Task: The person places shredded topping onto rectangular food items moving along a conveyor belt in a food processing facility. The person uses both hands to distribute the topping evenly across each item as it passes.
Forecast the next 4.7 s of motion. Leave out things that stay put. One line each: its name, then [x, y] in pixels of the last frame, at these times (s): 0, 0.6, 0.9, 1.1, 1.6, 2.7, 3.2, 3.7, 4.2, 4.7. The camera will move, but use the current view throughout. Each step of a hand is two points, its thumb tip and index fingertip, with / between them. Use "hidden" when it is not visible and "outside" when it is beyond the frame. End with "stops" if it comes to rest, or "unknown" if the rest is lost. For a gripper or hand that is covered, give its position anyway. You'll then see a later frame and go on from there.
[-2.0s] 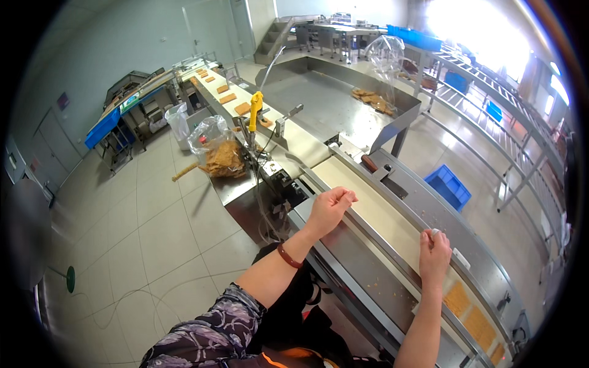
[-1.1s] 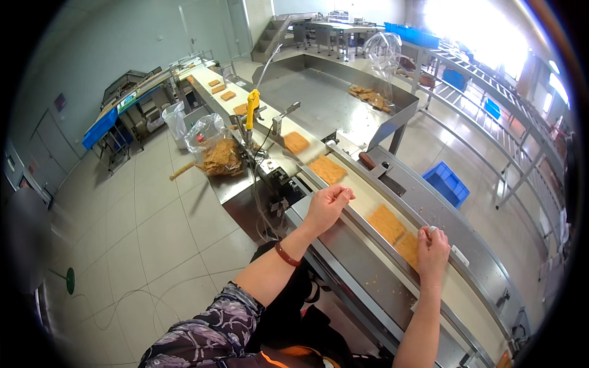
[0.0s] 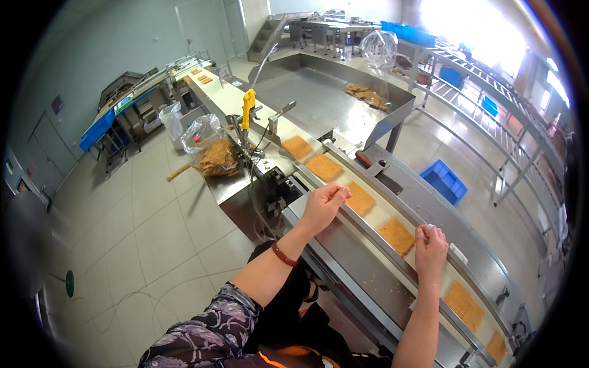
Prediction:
golden square cracker: hidden hidden hidden hidden hidden hidden [323, 166] [398, 235] [398, 227] [415, 257]
left hand: [345, 190]/[347, 198] [346, 189]/[348, 196] [345, 189]/[348, 196] [346, 188]/[348, 197] [345, 190]/[347, 198] [345, 189]/[347, 197] [344, 191]/[346, 197] [364, 218]/[363, 201] [376, 230]/[368, 217] [381, 231]/[381, 215]
right hand: [419, 230]/[419, 233] [420, 230]/[420, 233] [419, 230]/[420, 233] [419, 230]/[420, 233] [420, 230]/[419, 233] [420, 229]/[421, 233] [418, 230]/[419, 232] [407, 235]/[419, 233] [408, 233]/[411, 224] [426, 232]/[427, 233]

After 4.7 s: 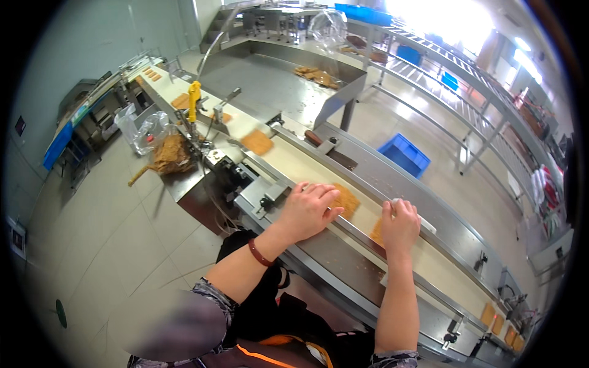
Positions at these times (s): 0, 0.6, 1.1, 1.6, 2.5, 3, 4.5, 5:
golden square cracker: hidden [270, 147] [355, 206] [372, 225] hidden hidden hidden hidden
left hand: [339, 208]/[336, 193] [333, 197]/[329, 191] [335, 216]/[329, 196] [340, 221]/[335, 203] [332, 199]/[326, 198] stops
right hand: [388, 205]/[389, 207] [384, 204]/[387, 199] [358, 212]/[376, 211] [385, 213]/[385, 214] [389, 202]/[389, 205] [389, 201]/[389, 205] [394, 199]/[390, 204] [393, 199]/[391, 207]

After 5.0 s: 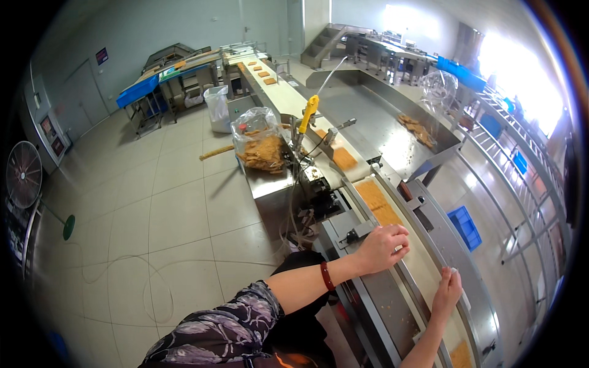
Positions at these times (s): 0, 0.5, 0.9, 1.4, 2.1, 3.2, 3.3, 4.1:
golden square cracker: hidden hidden hidden hidden hidden [321, 128] [321, 128] [402, 227]
left hand: [406, 251]/[403, 248] [404, 251]/[402, 247] [404, 250]/[401, 247] [404, 250]/[400, 248] [405, 251]/[402, 249] [400, 249]/[399, 244] [400, 247]/[398, 242] [385, 222]/[381, 215]
right hand: [449, 268]/[443, 275] [448, 268]/[443, 275] [447, 267]/[443, 279] [446, 267]/[442, 282] [447, 269]/[442, 274] [442, 267]/[440, 283] [442, 267]/[440, 283] [406, 234]/[420, 238]

